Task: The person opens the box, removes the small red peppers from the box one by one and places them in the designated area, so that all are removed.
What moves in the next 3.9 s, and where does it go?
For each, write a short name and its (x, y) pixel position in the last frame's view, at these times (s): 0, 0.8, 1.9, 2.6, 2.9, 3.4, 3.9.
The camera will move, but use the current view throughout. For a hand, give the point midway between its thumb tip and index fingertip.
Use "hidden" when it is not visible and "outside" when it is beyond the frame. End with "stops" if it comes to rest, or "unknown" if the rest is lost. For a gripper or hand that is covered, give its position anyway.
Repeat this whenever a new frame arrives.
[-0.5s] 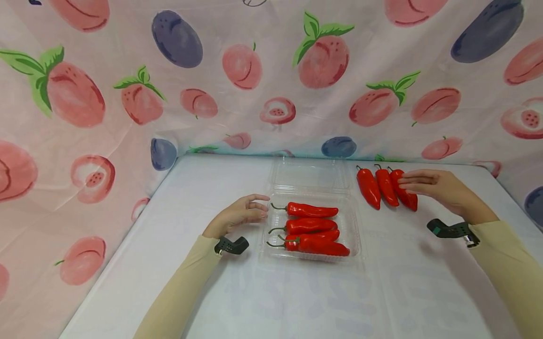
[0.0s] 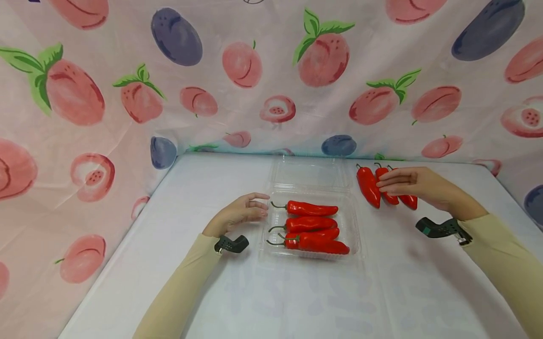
right hand: (383, 185) (354, 195) (327, 222) (320, 234) (320, 236) stops

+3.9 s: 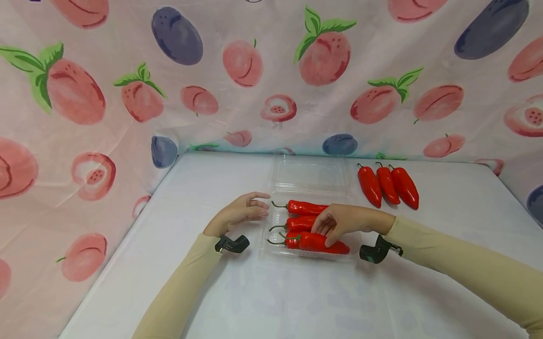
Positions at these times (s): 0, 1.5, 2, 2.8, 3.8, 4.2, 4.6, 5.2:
small red pepper: (322, 244) (320, 244) (318, 242) (321, 232) (331, 209) (339, 201) (348, 191) (368, 177)
right hand: (319, 239) (319, 241) (318, 239) (318, 228) (333, 203) (342, 195) (351, 185) (373, 171)

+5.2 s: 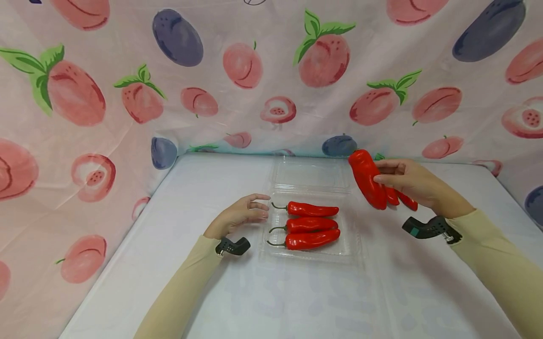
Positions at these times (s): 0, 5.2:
small red pepper: (367, 178) (426, 185)
right hand: (372, 172) (435, 178)

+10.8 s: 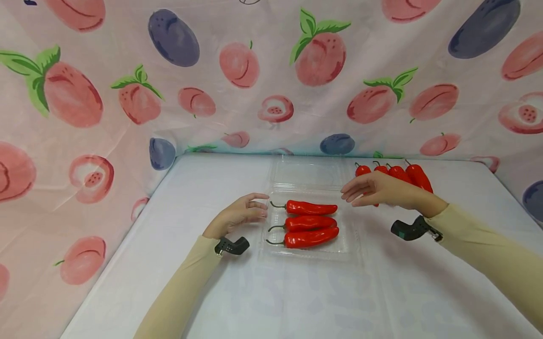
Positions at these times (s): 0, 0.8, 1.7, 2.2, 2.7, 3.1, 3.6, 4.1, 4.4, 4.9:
right hand: (347, 198) (320, 218) (313, 230) (314, 236) (314, 237) (315, 240) stops

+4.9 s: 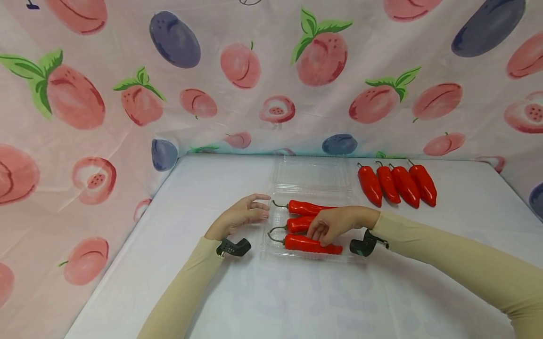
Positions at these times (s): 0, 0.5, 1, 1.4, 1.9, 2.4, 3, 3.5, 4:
small red pepper: (311, 245) (311, 245) (311, 241) (313, 231) (322, 214) (336, 197) (360, 182) (385, 171) (412, 163)
right hand: (316, 243) (314, 244) (316, 239) (317, 231) (326, 214) (342, 198) (368, 181) (394, 171) (423, 163)

